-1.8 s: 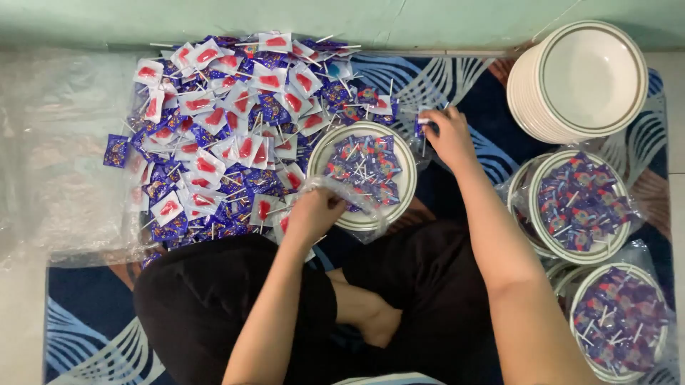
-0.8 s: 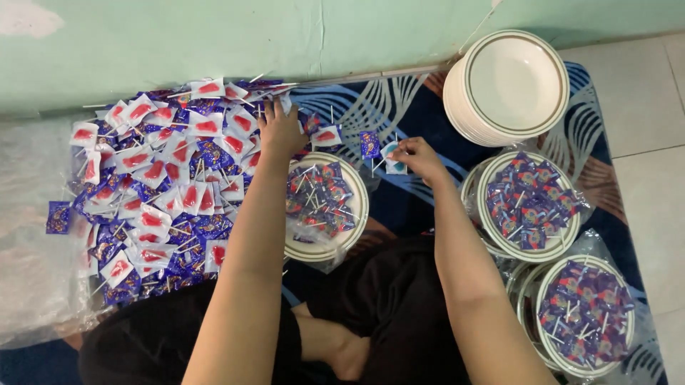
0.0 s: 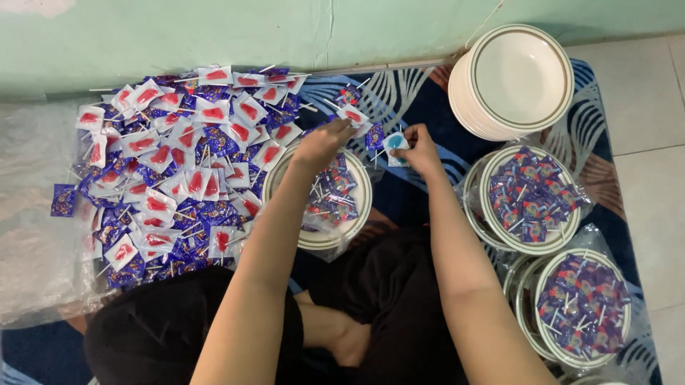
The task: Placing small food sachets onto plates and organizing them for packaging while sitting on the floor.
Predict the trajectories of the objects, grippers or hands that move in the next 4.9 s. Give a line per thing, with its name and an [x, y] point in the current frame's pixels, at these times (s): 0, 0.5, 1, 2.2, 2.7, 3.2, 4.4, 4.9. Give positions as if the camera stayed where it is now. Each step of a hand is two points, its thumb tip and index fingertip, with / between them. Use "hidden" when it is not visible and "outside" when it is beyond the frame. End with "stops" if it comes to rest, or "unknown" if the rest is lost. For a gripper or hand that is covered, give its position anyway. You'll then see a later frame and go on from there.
clear plastic bag: [323, 229] [323, 229] [323, 229] [306, 220] [309, 222] [313, 230] [306, 223] [305, 222]
blue lollipop sachet: [395, 143] [407, 141] [405, 153] [397, 174] [392, 174] [393, 179] [294, 246] hidden
left hand: [340, 138]/[355, 134] [341, 161]/[346, 141] [291, 174]/[293, 165] [283, 238]/[281, 221] [308, 248]/[300, 222] [324, 242]/[307, 231] [271, 259]/[278, 253] [286, 232]/[286, 226]
right hand: [391, 151]/[404, 136] [400, 146]/[406, 135] [405, 154]/[406, 151] [398, 179]/[403, 169] [394, 178]/[399, 171] [401, 185]/[392, 169] [361, 214]/[346, 196] [376, 182]/[368, 170]

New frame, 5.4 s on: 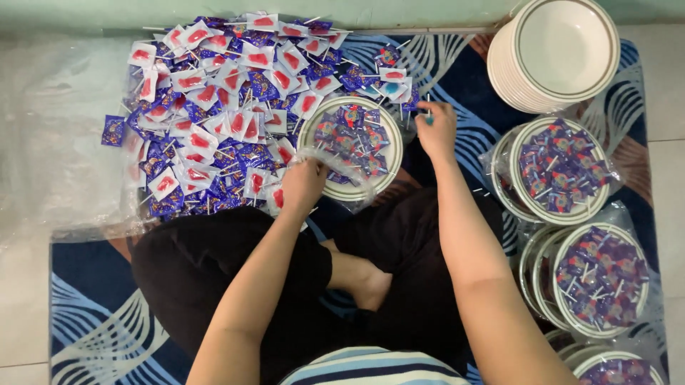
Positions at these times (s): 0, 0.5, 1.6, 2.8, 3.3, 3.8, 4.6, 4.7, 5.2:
blue lollipop sachet: [426, 120] [443, 125] hidden hidden hidden hidden hidden hidden hidden
blue lollipop sachet with purple back: [393, 89] [393, 89] [393, 89] [393, 89] [393, 89] [393, 89] [359, 177] [356, 181] [317, 166]
left hand: [328, 170]/[323, 172] [332, 173]/[324, 174] [308, 182]/[313, 180] [333, 182]/[332, 179] [337, 174]/[335, 171] [336, 173]/[335, 174] [346, 189]/[347, 177] [345, 187]/[345, 181] [309, 174]/[304, 174]
right hand: [418, 117]/[419, 105] [436, 128]/[446, 118] [405, 160]/[408, 151] [400, 158]/[397, 152] [411, 130]/[409, 123] [391, 98]/[385, 95] [378, 192]/[383, 182] [374, 198]/[378, 188] [420, 149]/[423, 146]

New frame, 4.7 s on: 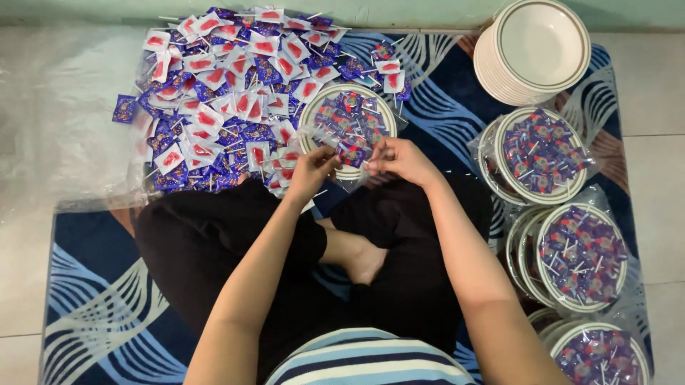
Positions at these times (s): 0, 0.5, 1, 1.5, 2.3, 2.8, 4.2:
blue lollipop sachet with purple back: [352, 153] [315, 145] hidden hidden hidden hidden hidden
red lollipop sachet: [394, 81] [394, 81] [394, 81] [396, 85] [399, 91] [413, 109] [413, 109]
purple lollipop sachet: hidden hidden hidden hidden [408, 86] [387, 136] hidden
left hand: [341, 159]/[341, 154] [307, 152]/[303, 153] [313, 145]/[303, 155] [313, 145]/[308, 155] [316, 144]/[309, 153] [327, 148]/[320, 149] [313, 147]/[313, 147]
right hand: [368, 167]/[372, 159] [411, 126]/[414, 124] [405, 118]/[406, 118] [378, 82]/[367, 69] [403, 96]/[405, 96] [391, 132]/[392, 125] [392, 100]/[391, 99]

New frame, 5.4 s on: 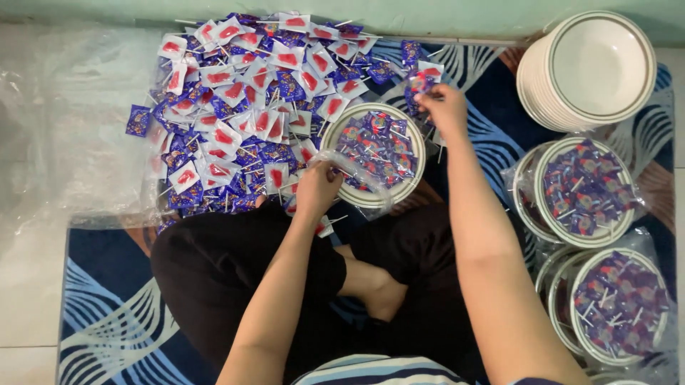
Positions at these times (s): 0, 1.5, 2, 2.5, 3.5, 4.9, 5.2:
cream plate filled with lollipops: [372, 155] [372, 155] [372, 155] [371, 154] [385, 167] [379, 144] [383, 148]
clear plastic bag: [359, 175] [355, 181] [359, 180] [354, 179] [386, 198] [376, 177] [385, 181]
purple lollipop sachet with fruit print: [418, 90] [324, 173] hidden hidden hidden hidden hidden
left hand: [342, 178]/[338, 173] [302, 188]/[301, 186] [330, 178]/[332, 176] [309, 171]/[309, 165] [343, 195]/[342, 191] [325, 180]/[320, 181] [347, 191]/[344, 179]
right hand: [417, 97]/[424, 96] [411, 177]/[409, 172] [409, 179]/[408, 173] [413, 175]/[427, 160] [428, 187]/[439, 174] [419, 180]/[423, 179] [419, 181]/[428, 179]

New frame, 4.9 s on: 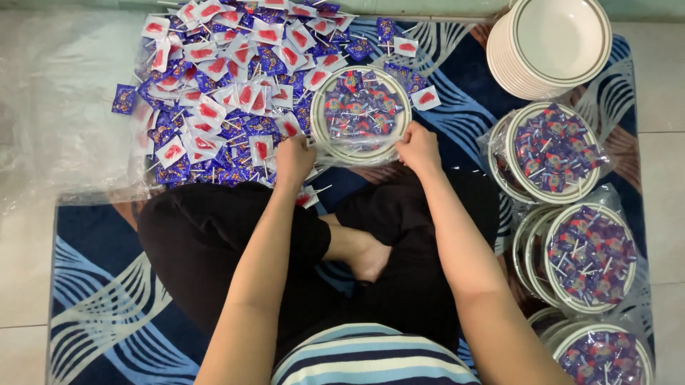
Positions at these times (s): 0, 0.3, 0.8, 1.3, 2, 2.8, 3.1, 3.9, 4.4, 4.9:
cream plate filled with lollipops: [361, 114] [363, 114] [363, 114] [363, 114] [358, 113] [356, 117] [355, 113] [376, 102] [374, 99] [374, 97]
clear plastic bag: [359, 144] [366, 143] [362, 139] [361, 145] [355, 140] [336, 153] [333, 157] [328, 141] [317, 135] [314, 132]
left hand: [310, 153]/[306, 155] [330, 154]/[328, 146] [326, 153]/[326, 146] [324, 154]/[321, 149] [306, 142]/[304, 133] [282, 148]/[281, 147] [281, 147]/[281, 141] [291, 132]/[280, 131] [264, 122]/[258, 114] [264, 122]/[256, 114]
right hand: [399, 146]/[403, 145] [399, 145]/[407, 143] [397, 138]/[396, 132] [396, 148]/[400, 144] [402, 138]/[405, 131] [392, 150]/[390, 151] [400, 116]/[403, 118] [415, 123]/[414, 130] [413, 121]/[410, 128] [413, 110]/[432, 106]

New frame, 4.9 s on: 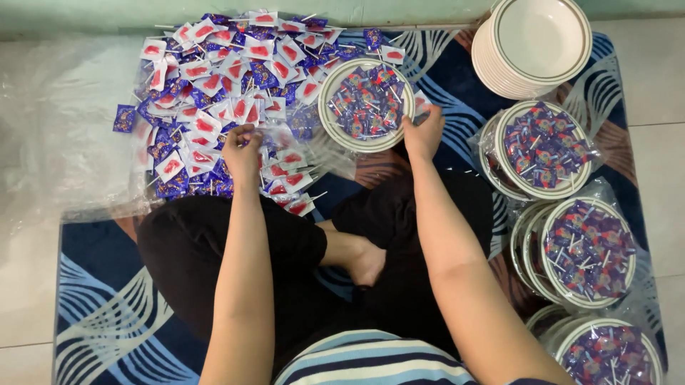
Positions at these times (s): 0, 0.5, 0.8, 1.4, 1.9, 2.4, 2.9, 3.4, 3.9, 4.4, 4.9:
purple lollipop sachet with fruit print: hidden hidden [379, 124] [304, 148] [268, 151] [277, 146] [284, 139] hidden hidden hidden hidden
left hand: [260, 135]/[253, 129] [254, 142]/[256, 128] [252, 138]/[255, 126] [299, 151]/[299, 152] [261, 155]/[259, 155] [277, 148]/[274, 149] [277, 140]/[280, 139] [316, 142]/[317, 136] [317, 147]/[318, 141] [336, 182]/[333, 170] [319, 183]/[312, 176]
right hand: [405, 117]/[424, 112] [398, 108]/[400, 110] [383, 117]/[387, 116] [339, 150]/[344, 150] [375, 126]/[380, 130] [380, 123]/[385, 127] [383, 122]/[386, 124] [387, 121]/[392, 121] [380, 125]/[384, 125] [342, 171]/[340, 167] [403, 128]/[419, 122]

